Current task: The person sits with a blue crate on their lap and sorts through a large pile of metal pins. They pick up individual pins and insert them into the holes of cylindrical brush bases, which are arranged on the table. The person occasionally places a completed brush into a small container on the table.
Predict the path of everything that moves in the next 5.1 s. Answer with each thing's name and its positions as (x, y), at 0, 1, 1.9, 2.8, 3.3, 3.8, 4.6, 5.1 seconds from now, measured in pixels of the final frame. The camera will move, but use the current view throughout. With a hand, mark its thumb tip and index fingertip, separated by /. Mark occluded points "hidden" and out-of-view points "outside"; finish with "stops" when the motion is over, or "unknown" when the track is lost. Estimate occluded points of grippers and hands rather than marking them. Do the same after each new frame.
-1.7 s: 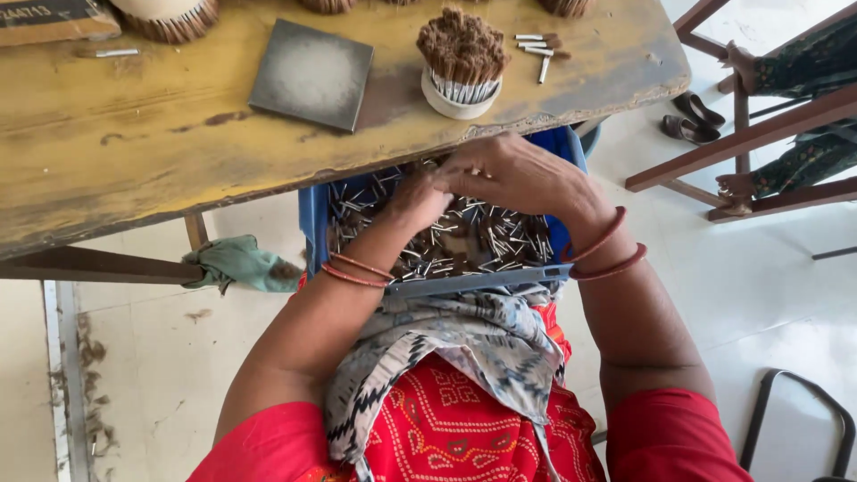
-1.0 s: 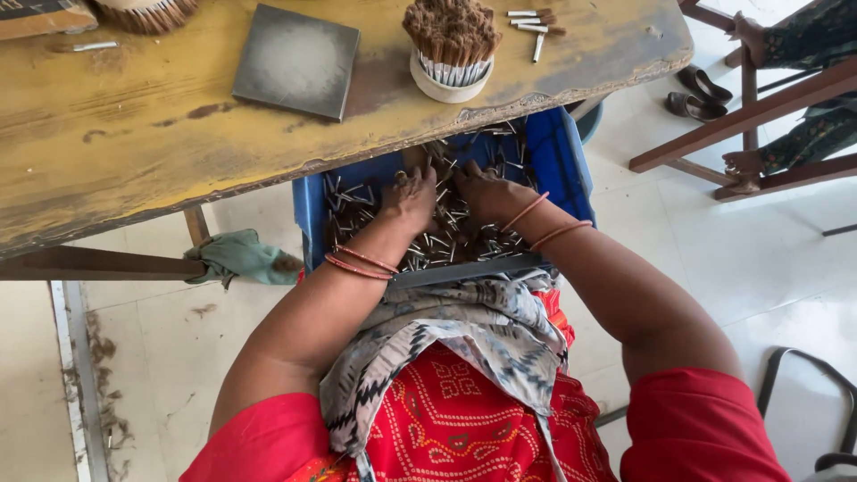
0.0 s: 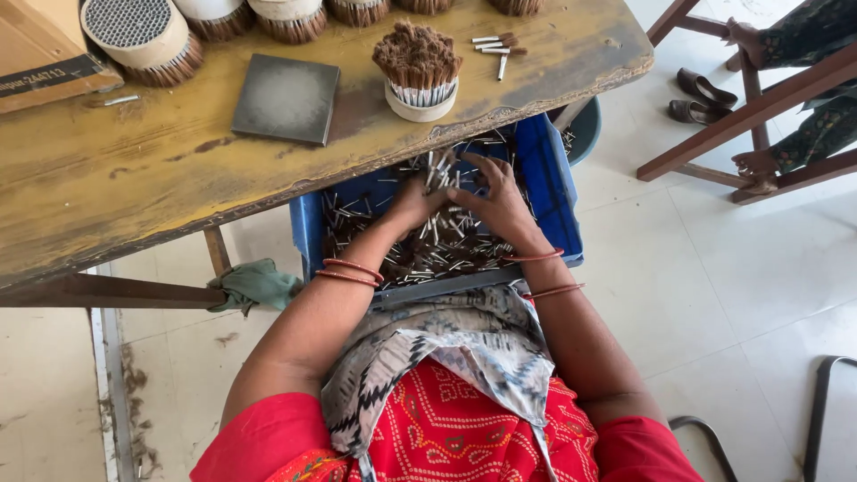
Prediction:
bunch of brown bristle tufts with metal pins: (439, 171) (447, 193) (443, 176) (436, 180) (427, 172) (428, 176) (423, 171) (410, 178)
left hand: (447, 188)/(442, 194) (462, 217)/(453, 202) (462, 194)/(457, 194) (431, 151)/(446, 165) (448, 178)/(448, 176) (452, 189)/(460, 177) (433, 164)/(438, 159) (414, 152)/(427, 154)
right hand: (450, 195)/(465, 157) (450, 195)/(448, 180) (472, 177)/(465, 162) (446, 198)/(437, 175) (442, 194)/(434, 183) (422, 213)/(429, 145) (436, 198)/(433, 173) (420, 226)/(406, 174)

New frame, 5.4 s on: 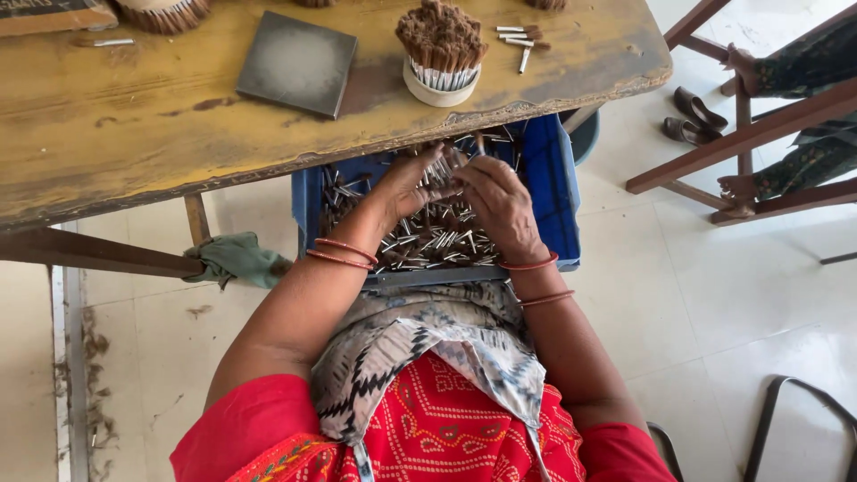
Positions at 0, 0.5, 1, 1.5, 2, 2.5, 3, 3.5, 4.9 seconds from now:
left hand: (440, 139)/(453, 146) (466, 169)/(471, 160) (463, 174)/(465, 159) (459, 156)/(461, 149) (458, 181)/(462, 170) (456, 176)/(460, 171) (465, 172)/(465, 162) (467, 182)/(462, 171) (445, 153)/(448, 136)
right hand: (460, 194)/(450, 177) (434, 201)/(451, 150) (453, 185)/(452, 157) (457, 181)/(460, 165) (437, 205)/(438, 166) (452, 190)/(443, 175) (458, 175)/(459, 159) (466, 183)/(460, 169) (451, 203)/(433, 190)

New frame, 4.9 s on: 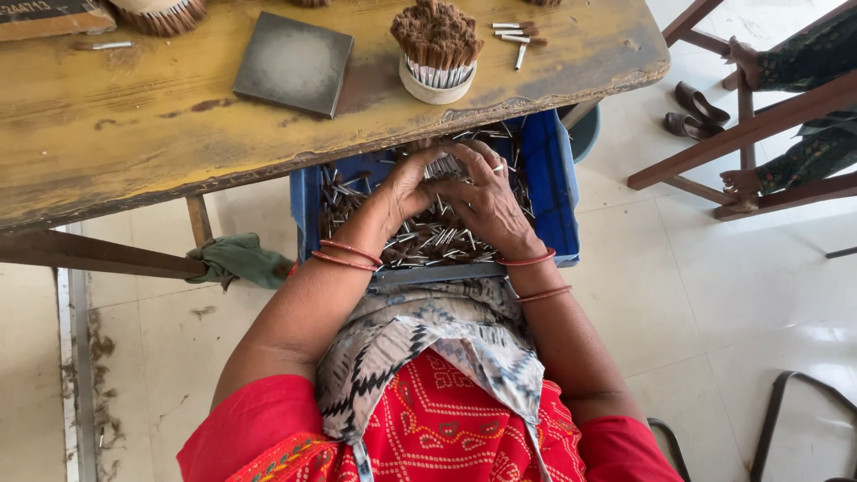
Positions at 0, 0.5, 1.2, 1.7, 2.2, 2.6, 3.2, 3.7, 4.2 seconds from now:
bunch of brown bristle tufts with metal pins: (441, 165) (441, 166) (449, 174) (450, 173) (472, 176) (449, 169) (465, 171) (460, 139) (468, 155)
left hand: (444, 148)/(447, 132) (448, 149)/(453, 143) (468, 200)/(479, 176) (460, 185)/(463, 164) (484, 196)/(487, 139) (462, 163)/(464, 154) (476, 197)/(475, 138) (476, 153)/(484, 148) (485, 163)/(490, 166)
right hand: (450, 198)/(432, 186) (456, 201)/(432, 195) (433, 211)/(442, 143) (438, 200)/(443, 161) (476, 164)/(475, 159) (444, 193)/(456, 157) (453, 192)/(463, 158) (487, 118)/(487, 107) (423, 68)/(423, 43)

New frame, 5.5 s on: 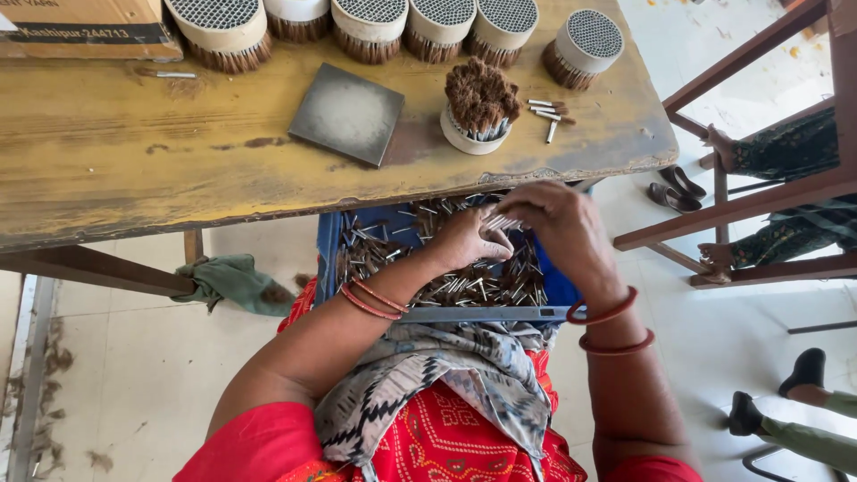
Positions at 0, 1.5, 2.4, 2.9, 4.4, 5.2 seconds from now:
left hand: (510, 254)/(512, 217) (484, 254)/(468, 255) (424, 229)/(398, 186) (460, 271)/(450, 214) (483, 271)/(484, 248) (481, 265)/(478, 250)
right hand: (510, 214)/(505, 205) (438, 136)/(458, 47) (514, 259)/(515, 249) (472, 240)/(461, 221) (475, 257)/(482, 234) (475, 255)/(474, 242)

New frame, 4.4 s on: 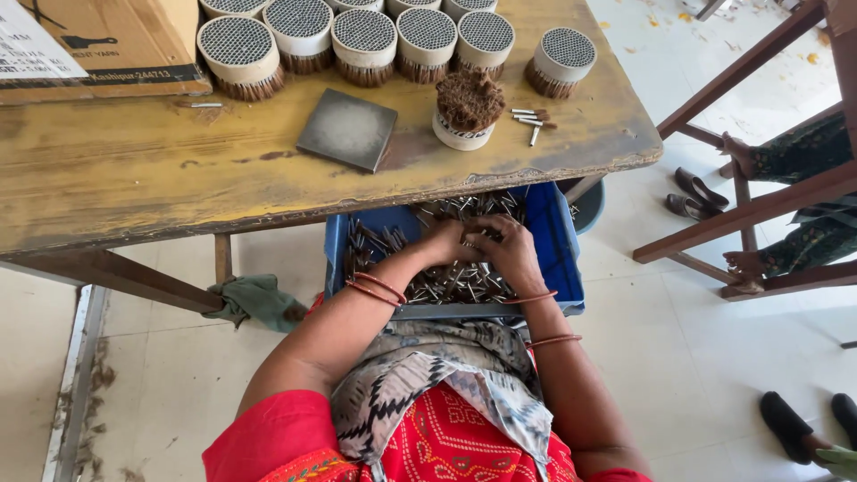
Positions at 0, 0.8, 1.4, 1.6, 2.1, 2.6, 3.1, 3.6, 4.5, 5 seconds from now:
bunch of brown bristle tufts with metal pins: (473, 234) (468, 230) (461, 209) (467, 223) (462, 219) (462, 215) (467, 220) (465, 221) (459, 223) (467, 223)
left hand: (484, 255)/(485, 234) (482, 250)/(479, 237) (478, 217)/(471, 209) (477, 243)/(474, 221) (477, 206)/(479, 205) (480, 227)/(477, 225) (484, 236)/(490, 222) (476, 237)/(470, 220) (460, 195)/(464, 194) (465, 195)/(472, 204)
right hand: (472, 235)/(478, 215) (471, 232)/(469, 220) (474, 220)/(477, 202) (472, 227)/(473, 210) (473, 223)/(473, 211) (481, 225)/(476, 216) (457, 248)/(473, 196) (477, 227)/(473, 217) (478, 234)/(467, 211) (481, 228)/(481, 215)

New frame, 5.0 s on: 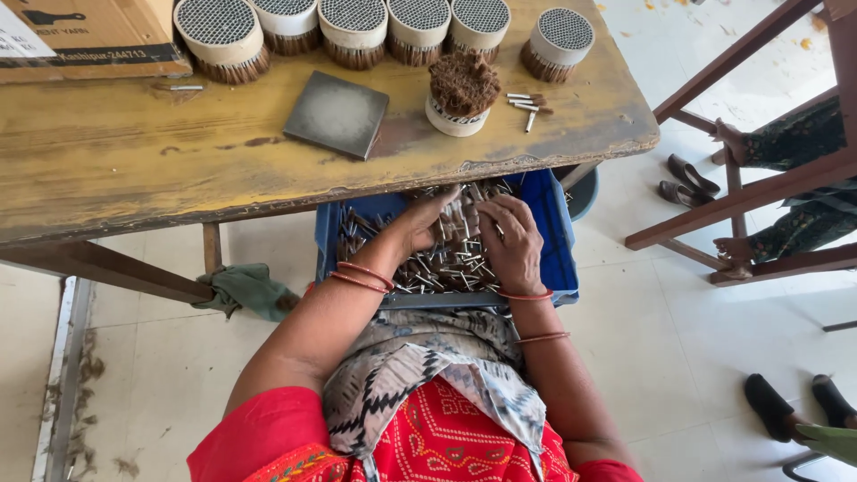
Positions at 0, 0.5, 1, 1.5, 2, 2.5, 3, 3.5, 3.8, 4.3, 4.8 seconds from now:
left hand: (457, 186)/(465, 195) (473, 228)/(472, 212) (467, 199)/(468, 200) (467, 228)/(468, 218) (471, 208)/(472, 208) (468, 228)/(468, 220) (466, 226)/(465, 221) (465, 193)/(466, 188) (458, 190)/(462, 192) (461, 197)/(464, 195) (470, 215)/(474, 217)
right hand: (473, 220)/(472, 207) (467, 218)/(471, 201) (455, 227)/(466, 203) (451, 233)/(457, 204) (477, 215)/(477, 205) (464, 225)/(459, 211) (465, 228)/(458, 216) (468, 226)/(459, 207) (448, 249)/(433, 231) (446, 238)/(454, 212) (450, 237)/(453, 206)

